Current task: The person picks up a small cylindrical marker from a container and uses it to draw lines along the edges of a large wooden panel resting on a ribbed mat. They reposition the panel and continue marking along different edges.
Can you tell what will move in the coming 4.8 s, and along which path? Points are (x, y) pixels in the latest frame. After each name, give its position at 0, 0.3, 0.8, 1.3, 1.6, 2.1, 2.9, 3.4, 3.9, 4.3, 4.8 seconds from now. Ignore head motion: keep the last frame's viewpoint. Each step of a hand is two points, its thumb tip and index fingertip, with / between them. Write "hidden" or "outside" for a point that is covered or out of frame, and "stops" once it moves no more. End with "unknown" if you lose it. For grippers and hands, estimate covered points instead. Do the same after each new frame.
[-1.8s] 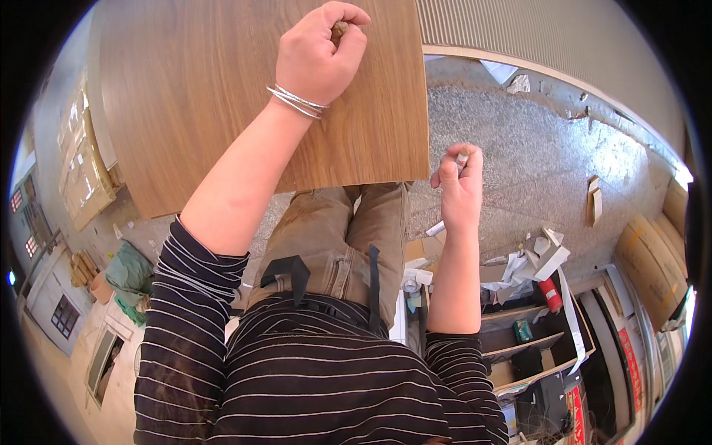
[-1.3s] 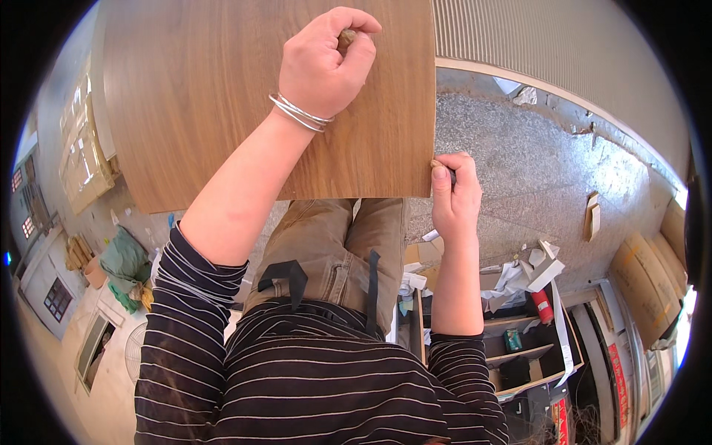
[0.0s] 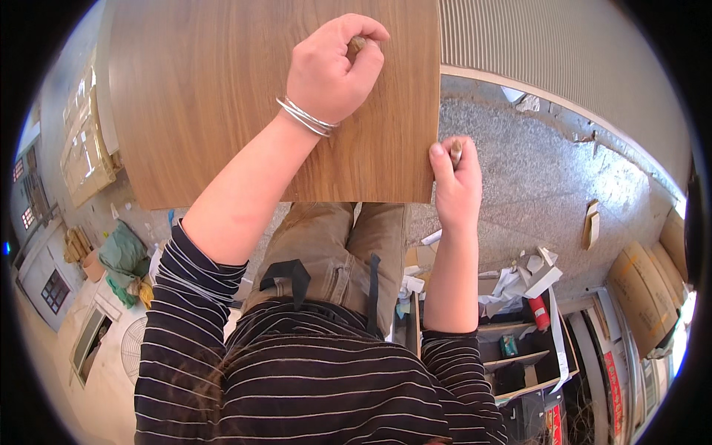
brown touch-up crayon with white wrapper: (455, 154) (450, 178) (451, 166) (467, 113) (442, 140) (445, 76) (437, 160) (437, 161) (459, 164) (457, 88) (457, 141)
small brown wax lump: (356, 46) (354, 46) (353, 45) (349, 48) (348, 55) (350, 57) (349, 60) (350, 61) (352, 60) (360, 56) (367, 58)
left hand: (365, 42)/(379, 38) (364, 42)/(378, 37) (362, 42)/(376, 36) (359, 44)/(372, 37) (357, 47)/(370, 42) (360, 48)/(372, 45) (358, 51)/(372, 46) (363, 58)/(370, 50) (361, 52)/(374, 47) (367, 47)/(379, 45) (377, 54)/(384, 47)
right hand: (433, 147)/(440, 153) (430, 171)/(435, 178) (431, 161)/(438, 170) (451, 110)/(449, 114) (444, 142)/(437, 132) (442, 76)/(443, 76) (436, 156)/(438, 154) (435, 160)/(436, 158) (442, 158)/(441, 158) (440, 83)/(441, 93) (440, 130)/(443, 142)

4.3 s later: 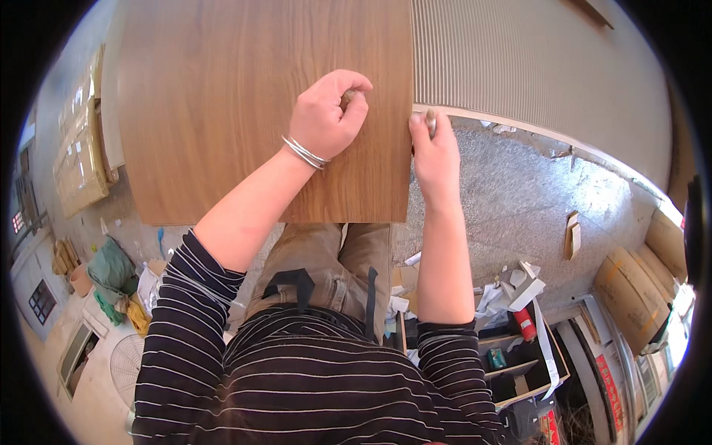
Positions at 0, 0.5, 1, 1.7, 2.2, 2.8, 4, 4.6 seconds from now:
brown touch-up crayon with white wrapper: (431, 122) (431, 168) (430, 195) (431, 125) (445, 98) (430, 127) (435, 131) (435, 121)
left hand: (355, 90)/(365, 88) (362, 96)/(368, 90) (367, 98)/(371, 91) (360, 106)/(367, 98) (385, 135)/(396, 131) (425, 329)/(427, 331) (425, 335)/(425, 334) (422, 343)/(424, 347)
right hand: (416, 119)/(417, 127) (416, 159)/(419, 170) (414, 189)/(416, 197) (413, 120)/(417, 128) (443, 94)/(430, 93) (422, 127)/(423, 120) (427, 130)/(424, 127) (416, 117)/(420, 120)

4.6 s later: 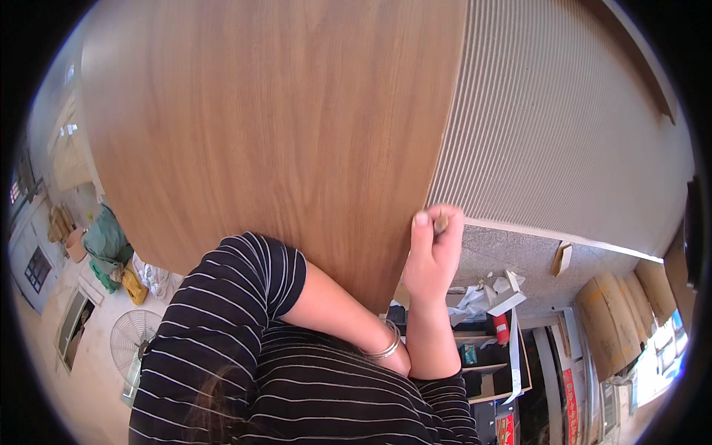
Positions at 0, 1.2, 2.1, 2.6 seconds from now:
brown touch-up crayon with white wrapper: (441, 225) (435, 216) (440, 191) (454, 188)
right hand: (421, 214)/(425, 218) (436, 219)/(433, 203) (440, 194)/(437, 182) (433, 178)/(439, 182)

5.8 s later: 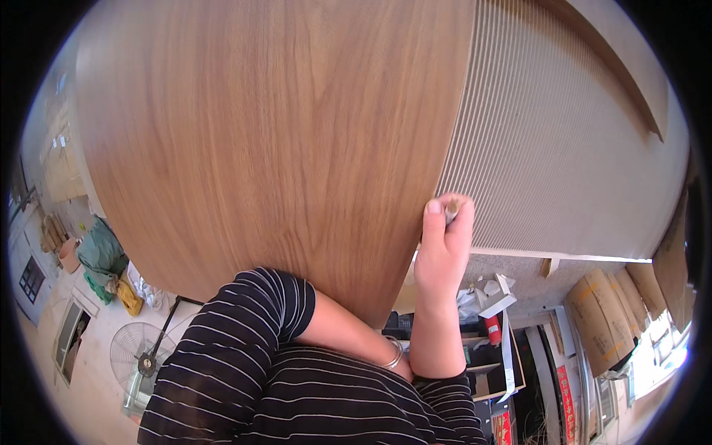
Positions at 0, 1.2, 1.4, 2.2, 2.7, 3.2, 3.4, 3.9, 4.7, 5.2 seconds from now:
brown touch-up crayon with white wrapper: (451, 212) (448, 221) (459, 189) (407, 298) (398, 331) (415, 305) (427, 291) (418, 260) (410, 285) (434, 229)
small brown wax lump: hidden hidden hidden hidden hidden hidden hidden (250, 172) (261, 188) hidden
right hand: (435, 194)/(436, 199) (426, 214)/(433, 217) (433, 185)/(440, 189) (390, 294)/(398, 295) (387, 327)/(392, 324) (407, 297)/(401, 296) (422, 283)/(419, 281) (400, 252)/(401, 253) (393, 284)/(398, 283) (468, 244)/(463, 243)

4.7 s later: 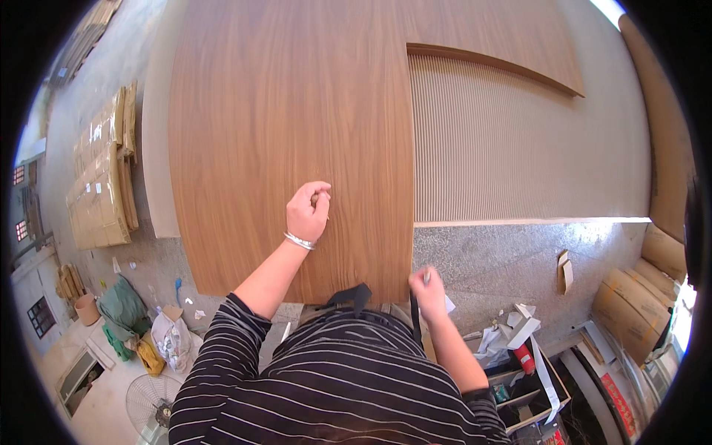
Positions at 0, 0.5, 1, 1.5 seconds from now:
brown touch-up crayon with white wrapper: (426, 277) (430, 218) (429, 145) (425, 143)
left hand: (321, 194)/(326, 188) (454, 223)/(459, 222) (414, 340)/(416, 340) (407, 341)/(415, 342)
right hand: (412, 278)/(417, 278) (456, 223)/(453, 225) (430, 141)/(423, 142) (417, 143)/(423, 135)

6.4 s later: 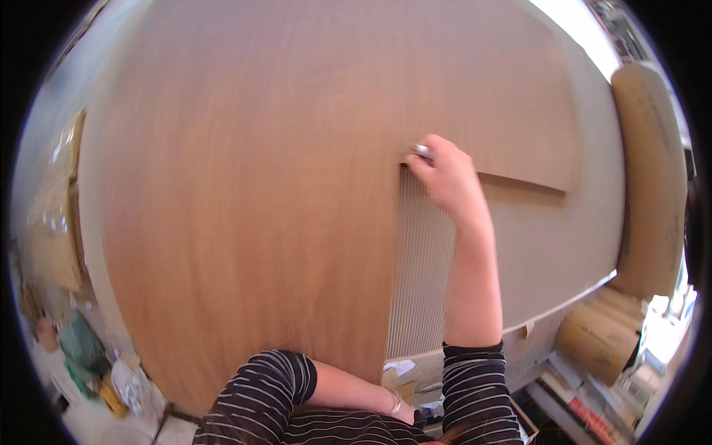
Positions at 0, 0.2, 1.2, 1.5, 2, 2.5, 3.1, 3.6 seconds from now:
brown touch-up crayon with white wrapper: (422, 151) (382, 151) (441, 253) (461, 225) (480, 197) (506, 214) (502, 205) (487, 202)
right hand: (408, 157)/(420, 159) (387, 157)/(397, 157) (432, 243)/(427, 242) (466, 224)/(449, 224) (483, 196)/(469, 201) (497, 207)/(496, 207) (500, 204)/(489, 206) (487, 203)/(479, 207)

